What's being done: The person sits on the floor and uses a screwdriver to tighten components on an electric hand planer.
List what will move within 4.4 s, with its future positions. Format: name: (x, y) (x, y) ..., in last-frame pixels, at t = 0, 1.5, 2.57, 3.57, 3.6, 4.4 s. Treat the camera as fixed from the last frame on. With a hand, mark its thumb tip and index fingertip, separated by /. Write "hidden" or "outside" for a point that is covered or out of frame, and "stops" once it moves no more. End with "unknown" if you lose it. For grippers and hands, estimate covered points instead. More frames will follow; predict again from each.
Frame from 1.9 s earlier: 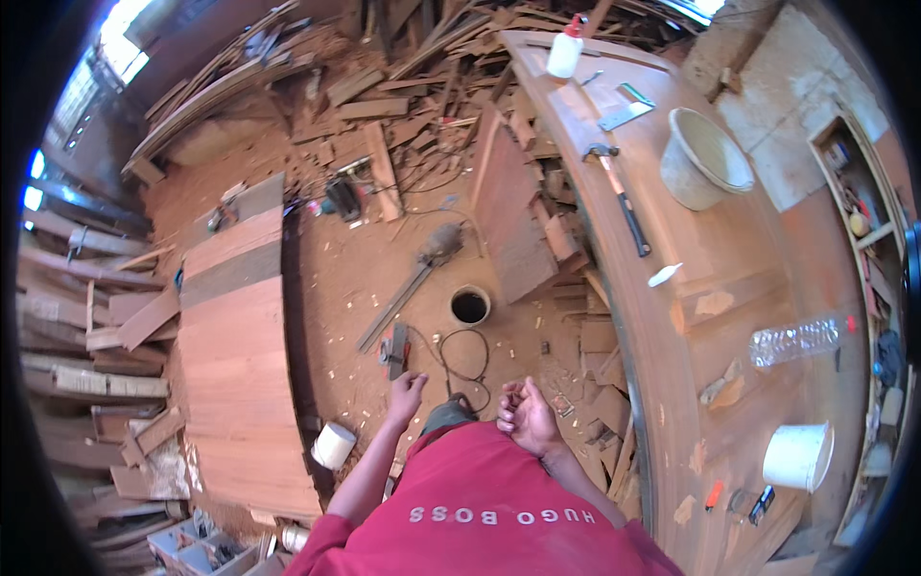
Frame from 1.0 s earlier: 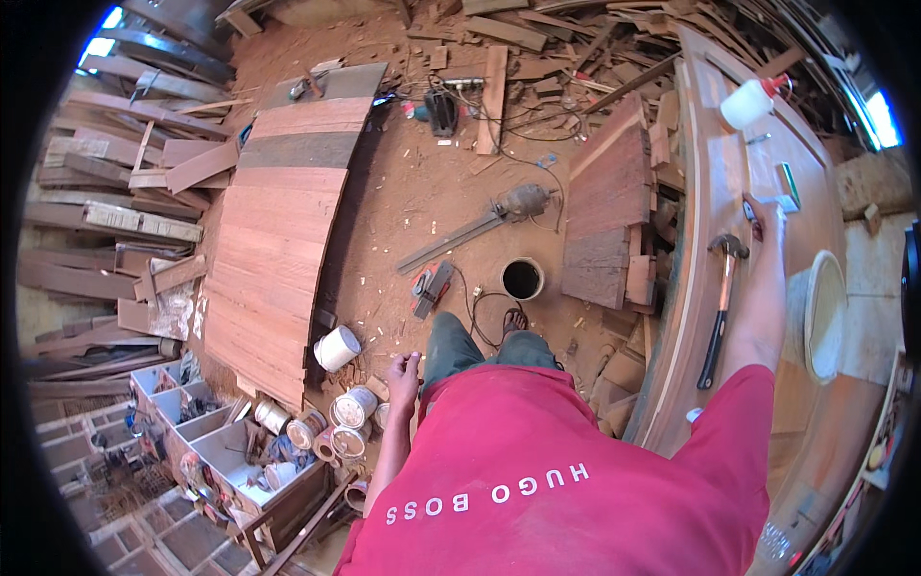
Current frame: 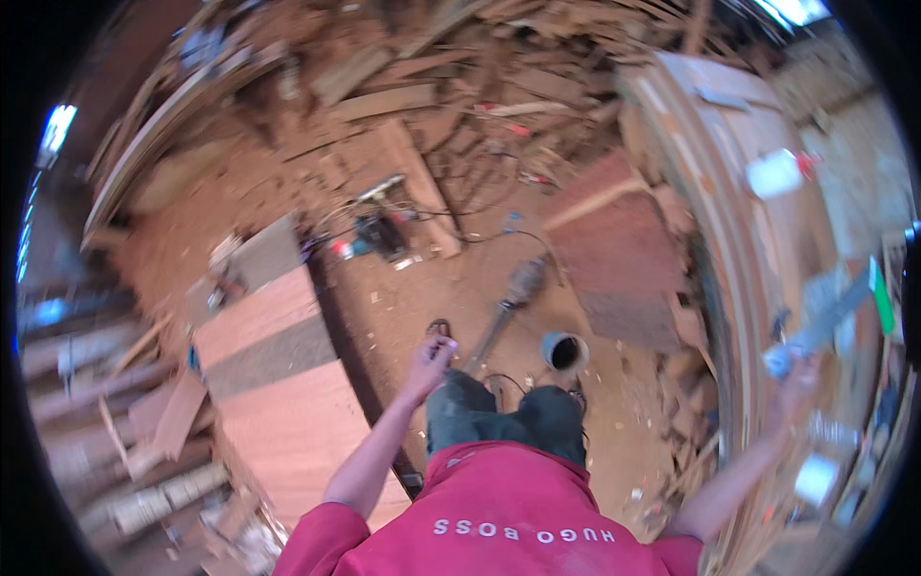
try square with green handle: (842, 310) (516, 485) (518, 454) (496, 449) (496, 449) (515, 452)
left hand: (452, 346)/(454, 346) (493, 431)/(499, 427) (484, 392)/(503, 390) (514, 395)/(522, 413) (516, 395)/(523, 413) (503, 384)/(503, 384)
right hand: (799, 351)/(806, 339) (506, 489)/(501, 489) (491, 436)/(501, 442) (494, 439)/(493, 445) (494, 439)/(494, 444) (500, 462)/(502, 464)

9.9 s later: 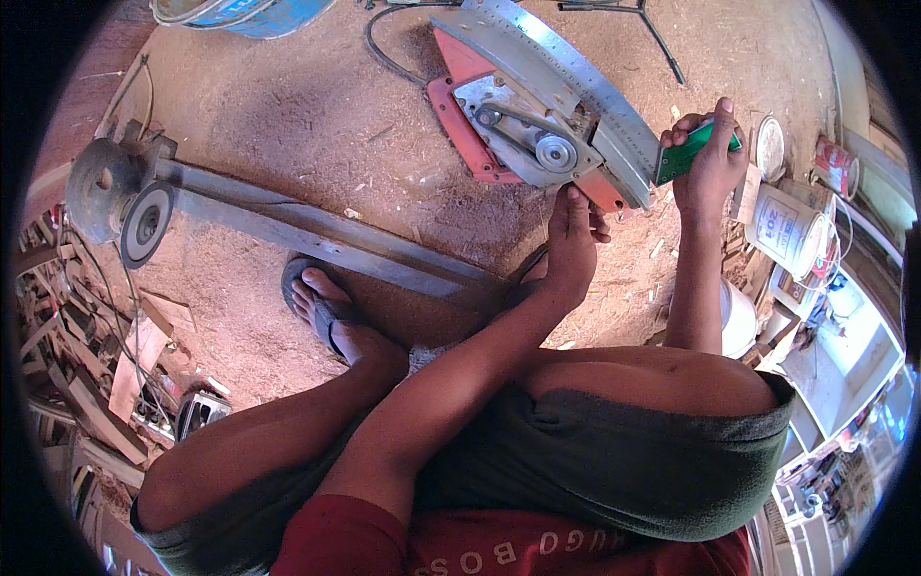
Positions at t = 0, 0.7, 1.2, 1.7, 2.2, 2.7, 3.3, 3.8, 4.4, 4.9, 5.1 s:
red and grey electric hand planer: (532, 121) (530, 120) (529, 119) (528, 119) (528, 119) (528, 119) (534, 119) (539, 125) (544, 125) (549, 130) (550, 136)
right hand: (727, 101)/(705, 119) (729, 102)/(705, 121) (756, 122)/(723, 134) (754, 122)/(720, 134) (751, 125)/(717, 137) (745, 120)/(717, 135) (749, 124)/(715, 141) (748, 131)/(717, 145) unknown

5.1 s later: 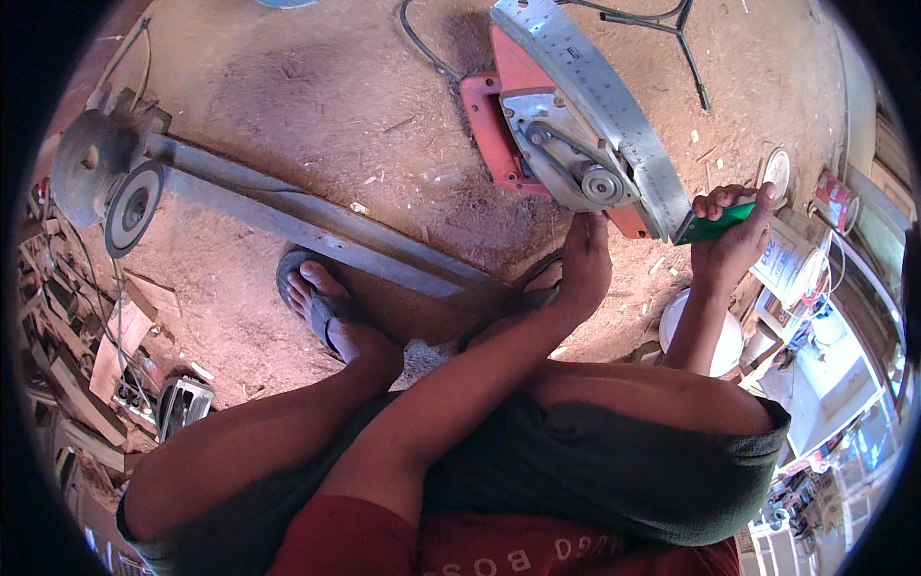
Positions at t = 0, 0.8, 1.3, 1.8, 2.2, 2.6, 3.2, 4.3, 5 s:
try square with green handle: (623, 124) (624, 122) (627, 121) (645, 119) (642, 122) (637, 122) (637, 121) (634, 118) (694, 118)
red and grey electric hand planer: (568, 144) (566, 154) (562, 148) (559, 143) (557, 139) (556, 138) (558, 142) (565, 138) (553, 131)
left hand: (592, 210)/(602, 208) (591, 215)/(599, 237) (589, 207)/(599, 230) (587, 207)/(597, 231) (584, 203)/(596, 228) (584, 203)/(594, 226) (587, 202)/(597, 226) (590, 201)/(596, 221) (578, 193)/(584, 226)
right hand: (773, 190)/(739, 193) (772, 197)/(741, 201) (773, 195)/(738, 200) (777, 194)/(746, 194) (762, 162)/(733, 169) (757, 158)/(727, 165) (754, 156)/(725, 166) (752, 154)/(722, 167) (752, 202)/(728, 182)

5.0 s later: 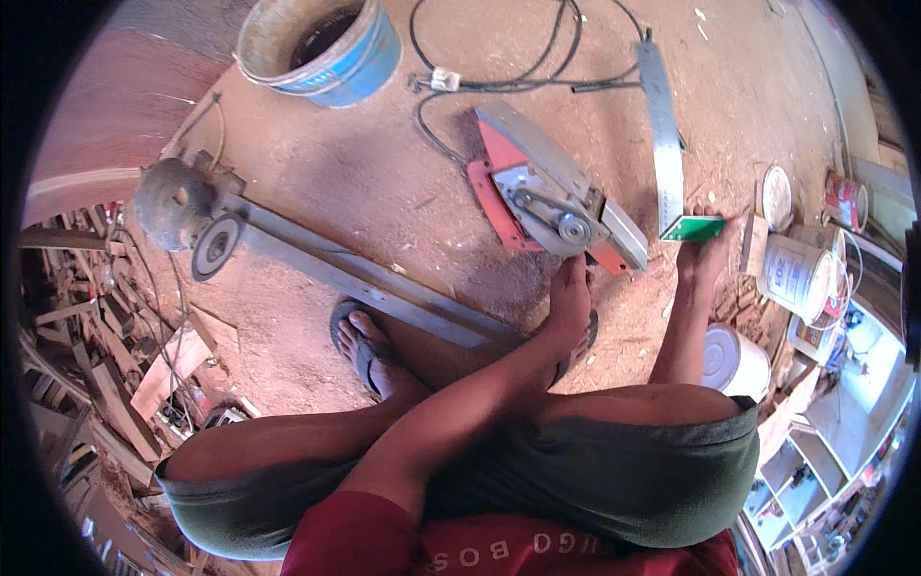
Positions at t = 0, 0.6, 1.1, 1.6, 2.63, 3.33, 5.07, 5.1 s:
try square with green handle: (666, 158) (641, 156) (670, 173) stops
small metal planer blade: hidden hidden hidden hidden hidden (402, 33) (655, 189) (655, 191)
left hand: (576, 247)/(586, 275) (682, 259)/(674, 238) unknown
right hand: (741, 222)/(716, 210) (683, 226)/(666, 228) (755, 206)/(747, 190) (804, 186)/(792, 168) (812, 175)/(802, 158) (462, 87)/(426, 36) (667, 198)/(653, 194) (665, 201)/(652, 195)

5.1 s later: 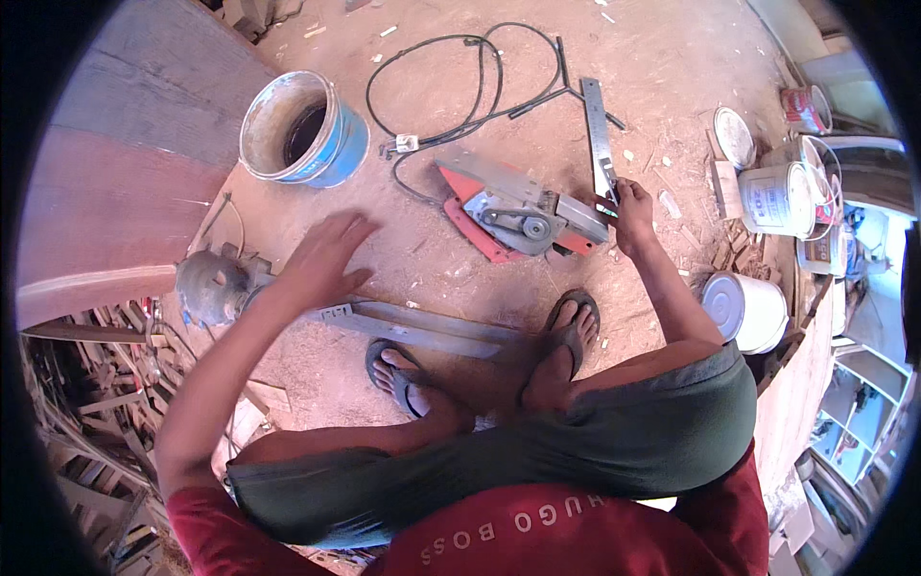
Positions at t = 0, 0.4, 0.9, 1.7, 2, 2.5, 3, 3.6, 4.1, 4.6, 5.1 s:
red and grey electric hand planer: (518, 213) (519, 216) (474, 238) (473, 246) (470, 244) (461, 248) (469, 244) stops
small metal planer blade: (609, 176) (600, 179) (554, 190) (574, 173) (523, 197) (533, 209) (498, 229) (491, 237) stops
left hand: (361, 274)/(374, 225) (457, 213)/(501, 161) (405, 240)/(449, 191) (460, 285)/(475, 216) (479, 287)/(488, 251) (463, 293)/(471, 260) (478, 291)/(480, 262) (483, 288)/(475, 261) (482, 289)/(476, 261) (481, 288)/(476, 261) (483, 286)/(478, 253)
right hand: (619, 180)/(609, 180) (612, 184)/(601, 187) (566, 197)/(553, 198) (575, 188)/(562, 189) (534, 206)/(528, 195) (535, 220)/(532, 215) (523, 236)/(505, 225) (515, 239)/(493, 227) (524, 223)/(506, 213) (518, 238)/(495, 232) (517, 243)/(492, 235)

